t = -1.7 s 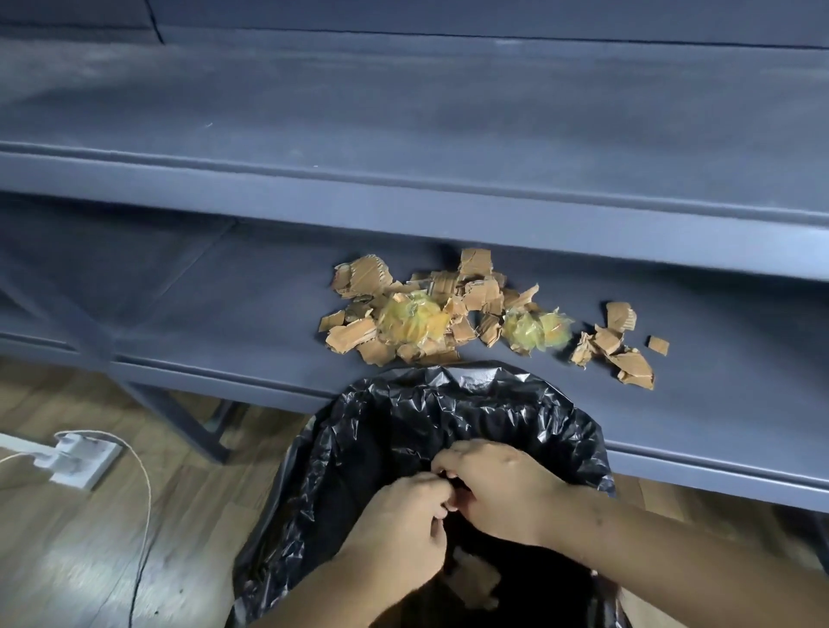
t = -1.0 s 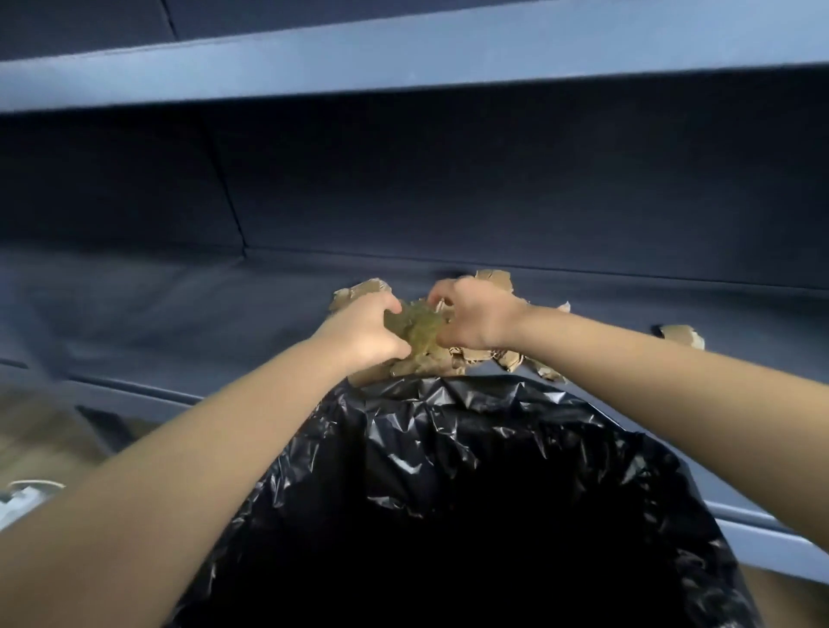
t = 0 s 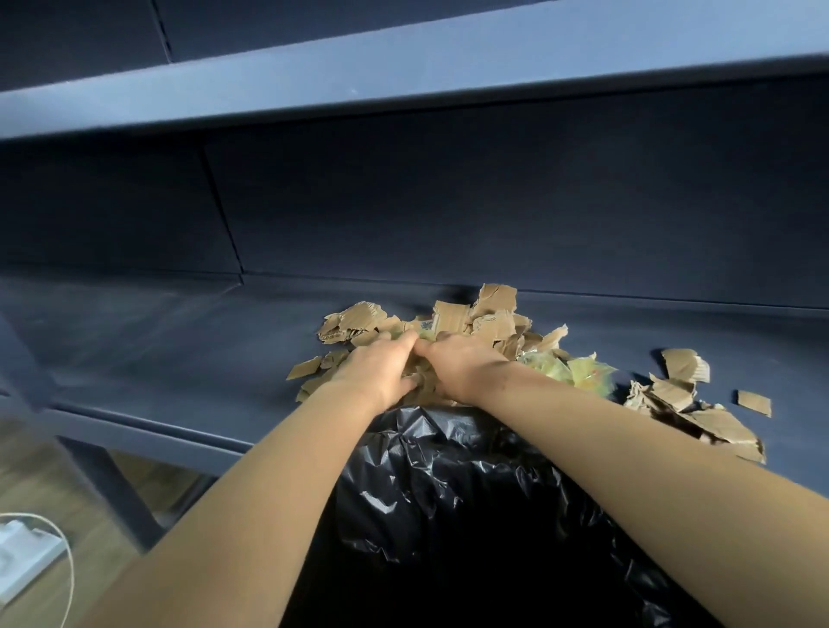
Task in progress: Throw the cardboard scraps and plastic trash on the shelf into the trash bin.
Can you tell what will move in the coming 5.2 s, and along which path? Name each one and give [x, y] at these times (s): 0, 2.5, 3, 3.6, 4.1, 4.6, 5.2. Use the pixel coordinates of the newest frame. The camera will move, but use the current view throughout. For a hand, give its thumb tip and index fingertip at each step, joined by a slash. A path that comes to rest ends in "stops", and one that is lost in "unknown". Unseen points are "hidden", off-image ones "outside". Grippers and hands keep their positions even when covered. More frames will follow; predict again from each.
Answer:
crumpled yellow plastic wad with scraps: [418, 372] hidden outside hidden hidden hidden hidden
crumpled yellow-green plastic wad: [571, 373] [571, 373] [571, 373] [571, 373] [599, 378] [600, 376] [599, 325]
bunch of small cardboard scraps: [683, 399] [683, 399] [683, 399] [683, 399] [672, 388] [641, 396] [638, 352]

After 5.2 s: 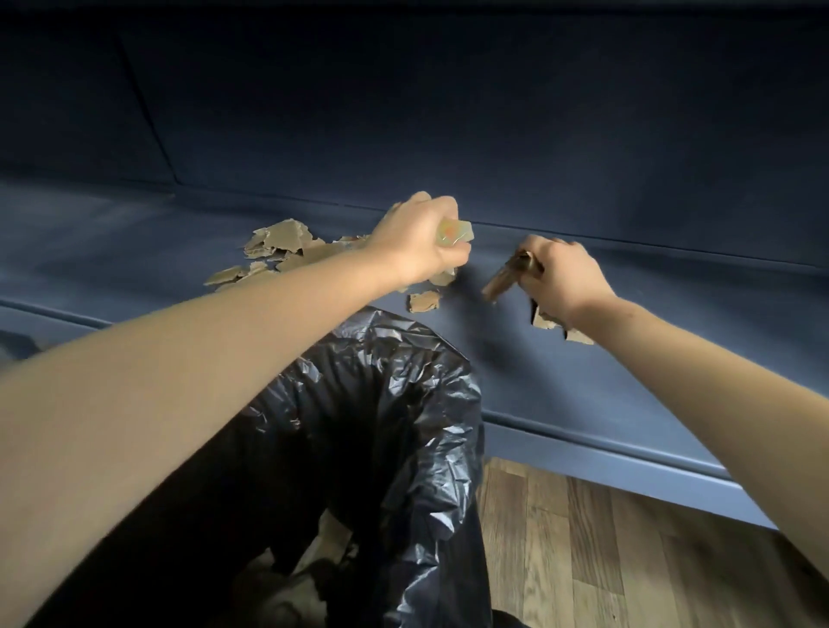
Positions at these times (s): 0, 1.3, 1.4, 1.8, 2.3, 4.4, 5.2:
crumpled yellow-green plastic wad: [452, 234] [168, 536] [160, 541] outside hidden hidden hidden
bunch of small cardboard scraps: [514, 272] [248, 499] [250, 521] hidden hidden hidden hidden
small brown cardboard piece: [570, 330] [570, 330] [570, 330] [570, 330] [543, 307] hidden hidden
left hand: [463, 238]/[449, 232] [256, 553]/[233, 487] [252, 551]/[235, 485] [236, 493]/[246, 471] [431, 294]/[426, 255] unknown
right hand: [532, 267]/[518, 266] [174, 566]/[188, 525] [176, 573]/[189, 526] [176, 456]/[184, 461] [500, 318]/[524, 274] [123, 444]/[220, 461] [315, 263]/[359, 219]

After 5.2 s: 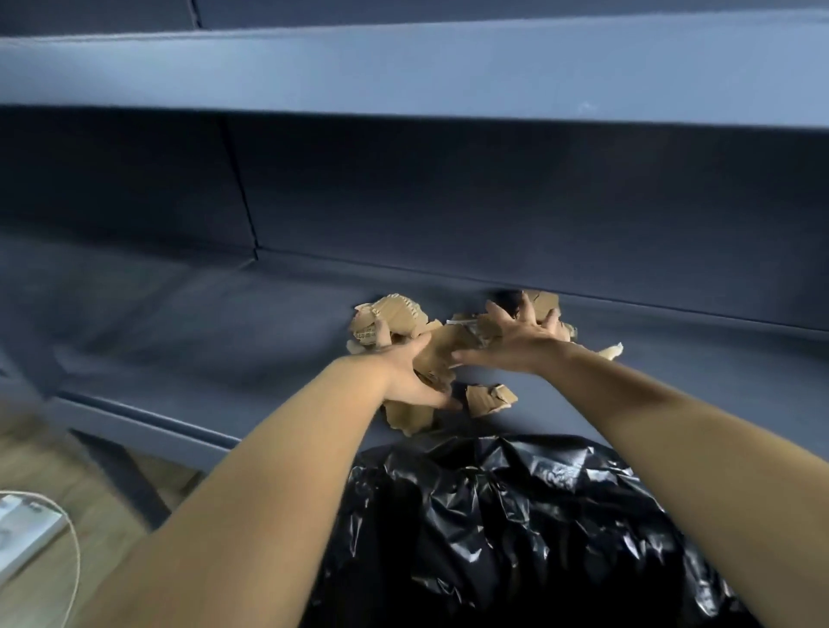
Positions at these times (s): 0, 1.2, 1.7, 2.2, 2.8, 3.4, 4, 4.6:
handful of corrugated cardboard bits: [505, 329] [550, 316] [546, 538] outside hidden hidden hidden hidden
left hand: [454, 407]/[433, 328] [408, 329]/[424, 323] [454, 529]/[469, 502] outside outside [356, 456]/[368, 448] [348, 384]/[369, 346] [408, 367]/[417, 304]
right hand: [450, 357]/[483, 300] [552, 327]/[529, 306] [534, 582]/[528, 593] outside outside [512, 510]/[480, 526] [444, 385]/[480, 338] [419, 405]/[466, 330]

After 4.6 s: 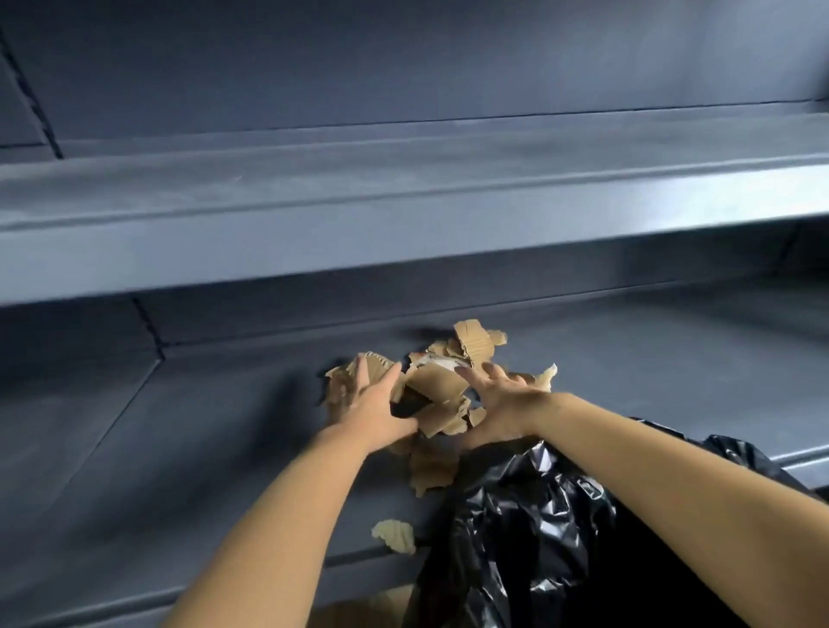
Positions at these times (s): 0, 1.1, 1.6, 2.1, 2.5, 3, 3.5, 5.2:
pointed torn cardboard scrap: [541, 379] [532, 362] hidden hidden hidden hidden hidden hidden
small pale ribbed cardboard scrap: [394, 535] [394, 535] [394, 535] [394, 535] [394, 535] [400, 509] hidden hidden
pair of jagged cardboard scraps: hidden [462, 453] [462, 453] [462, 453] [462, 453] [451, 442] [446, 446] outside
left hand: [420, 420]/[399, 358] [345, 384]/[362, 372] unknown
right hand: [450, 449]/[453, 368] [486, 383]/[474, 383] unknown

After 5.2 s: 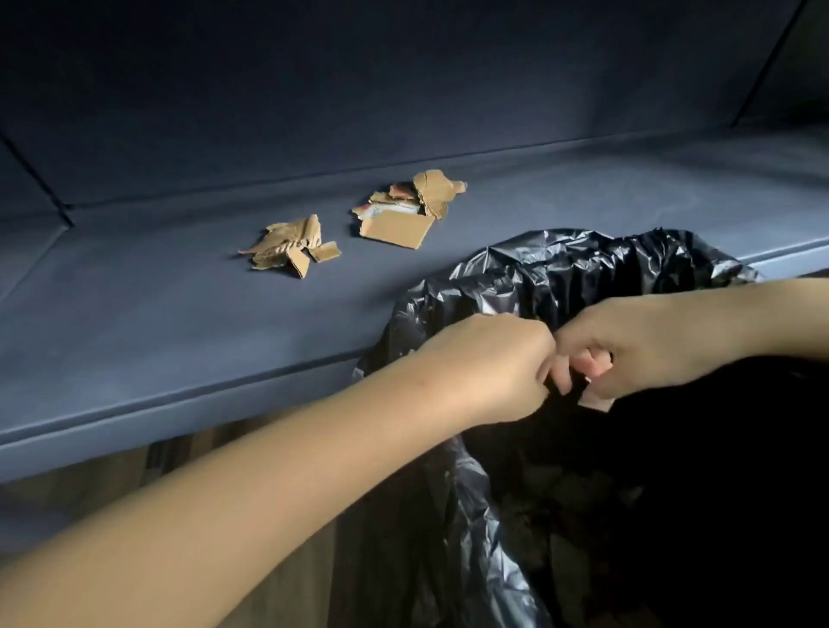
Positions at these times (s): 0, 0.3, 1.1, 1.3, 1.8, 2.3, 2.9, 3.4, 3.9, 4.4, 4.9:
pair of jagged cardboard scraps: [596, 392] [589, 455] hidden hidden hidden hidden hidden hidden hidden hidden hidden
clump of ribbed cardboard scraps: [285, 245] [285, 245] [285, 245] [285, 245] [322, 233] [317, 215] [425, 205] [645, 428] hidden hidden hidden
flat rectangular cardboard piece: [396, 229] [396, 229] [396, 229] [381, 232] [397, 245] [412, 257] [506, 260] [685, 454] hidden hidden hidden
left hand: [541, 371]/[541, 382] [549, 384]/[547, 392] [345, 251]/[311, 198] [344, 252]/[320, 208] [342, 240]/[327, 236] [297, 234]/[305, 230] [406, 216]/[399, 238] [597, 453]/[597, 422] [451, 246]/[455, 221] [393, 242]/[369, 194] [420, 239]/[399, 194]
right hand: [588, 417]/[570, 410] [574, 405]/[568, 417] [381, 239]/[393, 199] [364, 237]/[372, 196] [355, 238]/[367, 218] [369, 246]/[382, 214] [438, 249]/[449, 238] [670, 499]/[597, 447] [537, 250]/[520, 248] [397, 219]/[413, 187] [392, 232]/[398, 182]

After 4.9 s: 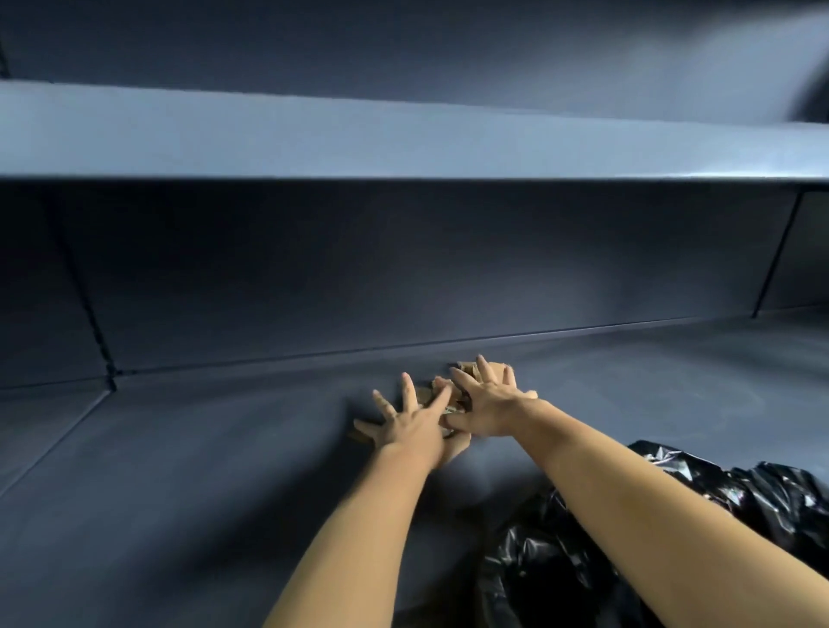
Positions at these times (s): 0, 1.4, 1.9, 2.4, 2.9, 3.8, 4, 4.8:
cardboard scrap with white label: [443, 414] hidden [442, 396] [432, 390] [431, 384] [438, 385] [443, 388] [457, 427]
bunch of torn brown cardboard pieces: [482, 375] [451, 380] [468, 374] [459, 404] [477, 423] [481, 376] [491, 400] [485, 408]
left hand: [470, 429]/[447, 378] [452, 434]/[433, 415] [440, 402]/[419, 392] [415, 417]/[413, 398] [415, 409]/[411, 393] [413, 409]/[415, 356] [415, 411]/[425, 362] [419, 434]/[427, 415]
right hand: [440, 419]/[446, 365] [438, 421]/[438, 404] [486, 372]/[472, 368] [463, 414]/[460, 383] [456, 414]/[445, 388] [489, 365]/[482, 338] [483, 378]/[472, 356] [480, 393]/[480, 376]

